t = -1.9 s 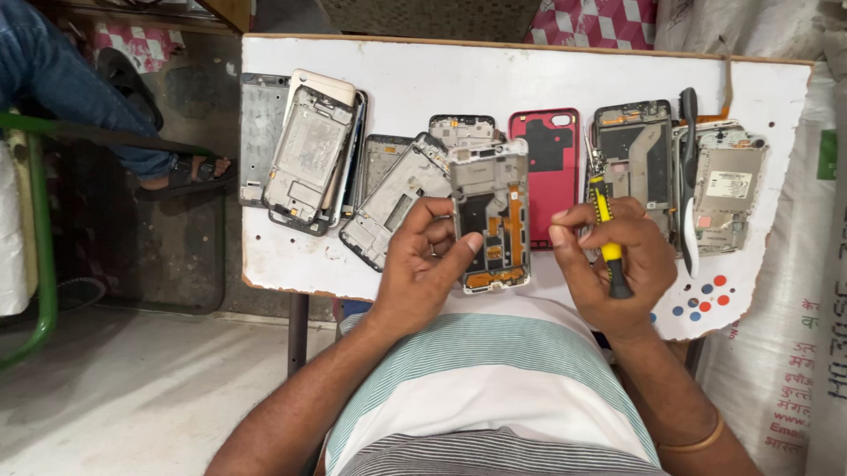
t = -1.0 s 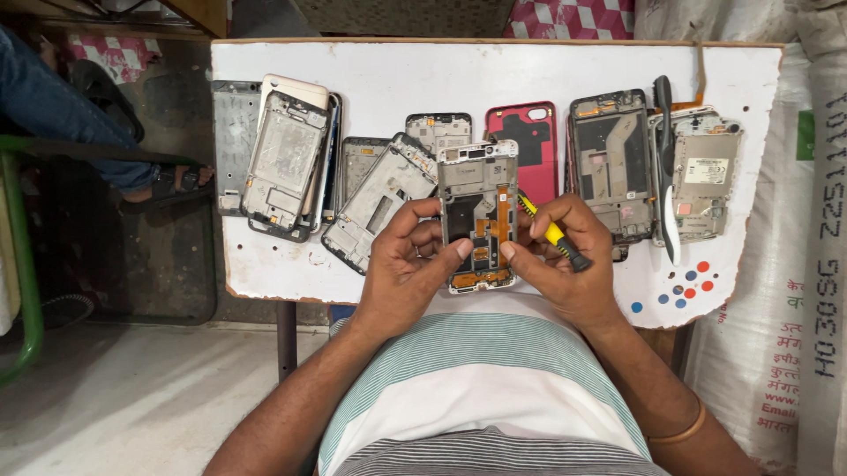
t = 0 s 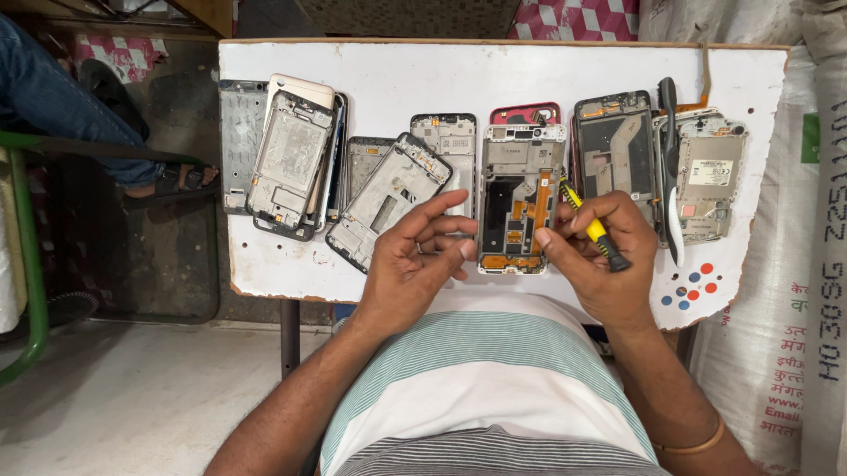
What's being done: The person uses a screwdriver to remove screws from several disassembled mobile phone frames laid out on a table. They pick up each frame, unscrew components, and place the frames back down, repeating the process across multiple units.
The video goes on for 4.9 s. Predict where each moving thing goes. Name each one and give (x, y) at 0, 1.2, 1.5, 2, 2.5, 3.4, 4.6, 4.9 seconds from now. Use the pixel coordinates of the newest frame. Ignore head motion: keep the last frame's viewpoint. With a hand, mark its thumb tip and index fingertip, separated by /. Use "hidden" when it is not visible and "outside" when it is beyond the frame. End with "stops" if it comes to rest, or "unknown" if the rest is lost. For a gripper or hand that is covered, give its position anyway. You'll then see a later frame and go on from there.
yellow and black screwdriver: (592, 225) (640, 232) (634, 239) (661, 235) (626, 220) (600, 229) (631, 213) (655, 177)
white phone frame with orange flex cables: (519, 200) (501, 209) (513, 208) (479, 189) stops
dark phone frame with grey flex cable: (618, 159) (633, 166) (636, 163) (572, 187) (563, 190) (403, 199) (442, 213) (446, 213)
pink phone back cover: hidden hidden hidden hidden hidden (583, 188) (641, 161) (597, 190)
left hand: (467, 250)/(461, 194) (482, 230)/(457, 161) (504, 235)/(485, 174) (527, 211)/(521, 206) (490, 222)/(484, 191) (391, 177)/(395, 163) (435, 198)/(432, 171) (444, 207)/(428, 159)
right hand: (548, 234)/(575, 225) (593, 245)/(627, 240) (609, 244)/(622, 245) (605, 234)/(642, 230) (552, 243)/(612, 211) (548, 254)/(590, 227) (564, 232)/(617, 216) (606, 195)/(633, 178)

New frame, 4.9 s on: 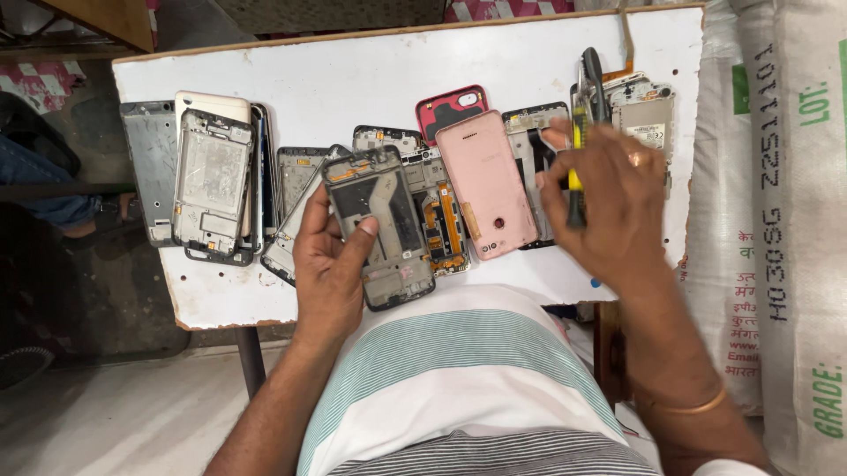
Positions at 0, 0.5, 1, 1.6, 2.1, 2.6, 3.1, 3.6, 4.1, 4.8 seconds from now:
yellow and black screwdriver: (577, 161) (526, 147) (528, 164) (589, 213) (592, 223) (808, 245) (725, 280) (536, 211) (526, 226) (532, 226)
dark phone frame with grey flex cable: (379, 227) (436, 230) (467, 219) (460, 212) (469, 212) (496, 186) (461, 200) stops
pink phone back cover: (486, 185) (486, 185) (486, 185) (486, 185) (486, 185) (523, 211) (505, 234) hidden hidden hidden
phone screen assembly with black flex cable: (540, 169) (541, 211) (528, 235) (532, 223) (537, 229) (607, 248) (574, 272) (304, 243) (317, 243) (175, 224)
left hand: (372, 223)/(350, 176) (424, 253)/(393, 165) (463, 273)/(456, 204) (452, 276)/(438, 219) (474, 298)/(483, 249) (502, 275)/(522, 229) (528, 369)/(482, 190) (356, 267)/(303, 195) (336, 292)/(274, 206) (255, 260)/(114, 195)
right hand: (535, 186)/(555, 166) (527, 213)/(538, 143) (520, 208)/(526, 151) (551, 252)/(572, 223) (564, 241)/(574, 228) (734, 267)/(734, 248) (706, 258)/(678, 253) (476, 239)/(498, 206) (501, 262)/(516, 236) (509, 260)/(516, 239)

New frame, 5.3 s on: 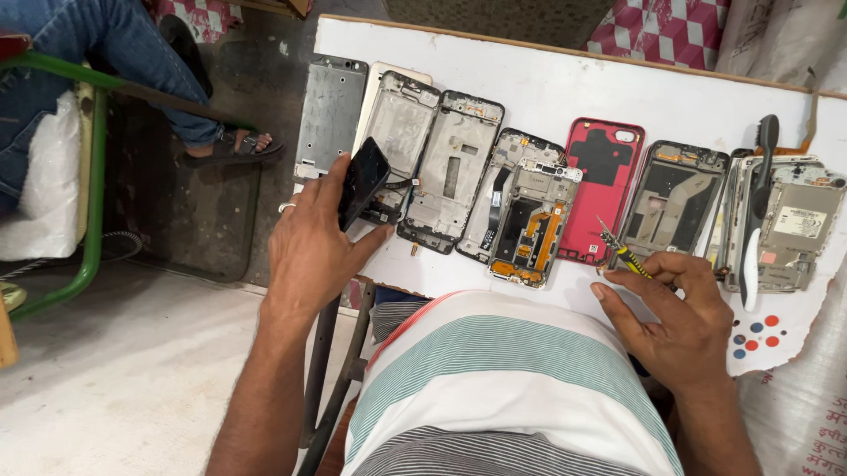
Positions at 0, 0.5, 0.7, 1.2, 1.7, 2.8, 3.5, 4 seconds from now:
yellow and black screwdriver: (631, 262) (659, 256) (664, 231) (659, 224) (629, 265) (587, 293) (631, 256) (603, 276)
phone screen assembly with black flex cable: (360, 182) (393, 205) (495, 206) (542, 228) (579, 230) (544, 205) (529, 192) (545, 209)
left hand: (385, 237)/(336, 163) (336, 195)/(433, 173) (432, 167)/(532, 182) (501, 181)/(582, 205) (585, 290)/(569, 182) (492, 182)/(544, 175) (533, 222)/(528, 170) (533, 220)/(547, 197)
right hand: (599, 288)/(616, 268) (651, 280)/(645, 264) (650, 266)/(640, 250) (610, 240)/(626, 215) (656, 236)/(619, 215) (561, 287)/(571, 296) (583, 278)/(601, 248) (566, 291)/(577, 283)

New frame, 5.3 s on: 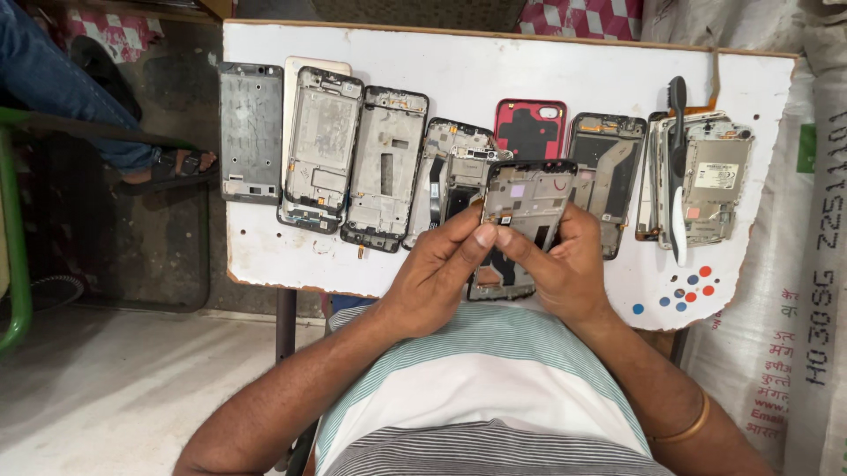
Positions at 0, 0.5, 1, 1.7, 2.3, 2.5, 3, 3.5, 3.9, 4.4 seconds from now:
yellow and black screwdriver: hidden hidden (555, 208) (544, 220) (535, 231) (533, 237) (540, 236) (546, 233) (541, 236) (537, 231)
phone screen assembly with black flex cable: (519, 227) (505, 222) (488, 211) (491, 220) (486, 227) (486, 228) (493, 223) (504, 219) (495, 225) (485, 221)
left hand: (488, 230)/(519, 209) (471, 214)/(504, 204) (467, 220)/(485, 189) (474, 221)/(489, 202) (468, 217)/(484, 202) (469, 221)/(482, 212) (482, 228)/(486, 189) (452, 209)/(476, 187) (459, 210)/(471, 207) (451, 206)/(463, 205)
right hand: (503, 230)/(503, 214) (538, 225)/(519, 202) (546, 228)/(534, 201) (519, 248)/(523, 210) (512, 258)/(517, 219) (510, 261)/(512, 222) (516, 254)/(515, 219) stops

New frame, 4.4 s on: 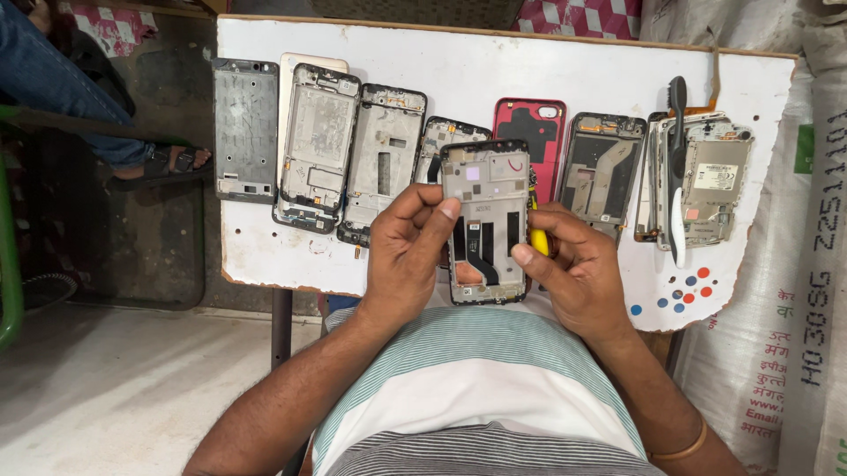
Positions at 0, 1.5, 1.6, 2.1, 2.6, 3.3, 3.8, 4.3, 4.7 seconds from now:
yellow and black screwdriver: (537, 233) (567, 231) (568, 262) (534, 252) (535, 237) (592, 267) (574, 262) (554, 251) (549, 255)
phone screen assembly with black flex cable: (486, 222) (462, 205) (454, 201) (463, 205) (478, 219) (467, 207) (478, 214) (488, 230) (484, 232)
left hand: (452, 207)/(464, 207) (452, 209)/(439, 175) (448, 206)/(433, 171) (456, 215)/(438, 179) (470, 228)/(454, 189) (453, 212)/(444, 170) (465, 221)/(458, 171) (472, 230)/(473, 184) (469, 231)/(467, 186)
right hand: (519, 253)/(516, 222) (570, 253)/(566, 211) (567, 272)/(562, 227) (558, 289)/(542, 250) (556, 278)/(545, 239) (583, 272)/(585, 242) (564, 262)/(563, 236) (573, 282)/(564, 254) (573, 289)/(563, 261)

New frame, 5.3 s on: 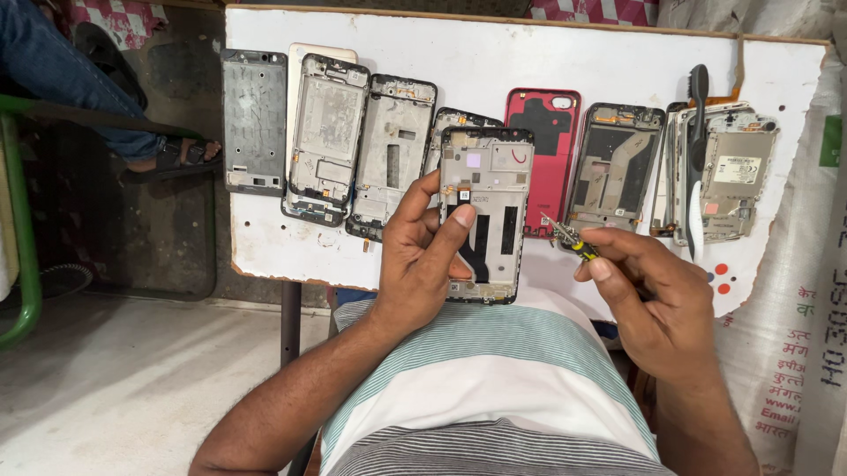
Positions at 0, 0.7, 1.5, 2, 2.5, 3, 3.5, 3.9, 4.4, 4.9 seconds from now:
yellow and black screwdriver: (589, 254) (572, 270) (531, 253) (592, 278) (662, 253) (648, 230) (690, 244) (690, 244) (690, 244) hidden
phone screen assembly with black flex cable: (483, 214) (496, 216) (499, 229) (498, 219) (444, 191) (455, 197) (496, 214) (504, 228) (518, 227) (553, 213)
left hand: (466, 213)/(463, 169) (481, 223)/(477, 173) (481, 232)/(481, 183) (474, 222)/(474, 174) (439, 196)/(424, 159) (449, 201)/(433, 163) (480, 219)/(481, 179) (486, 226)/(491, 183) (499, 237)/(503, 195) (508, 258)/(514, 219)
right hand: (599, 266)/(593, 234) (565, 268)/(562, 242) (553, 283)/(542, 260) (567, 276)/(568, 245) (630, 247)/(643, 221) (625, 226)/(639, 213) (609, 250)/(630, 223) (563, 185)/(549, 150) (588, 178)/(567, 154) (622, 158)/(608, 135)

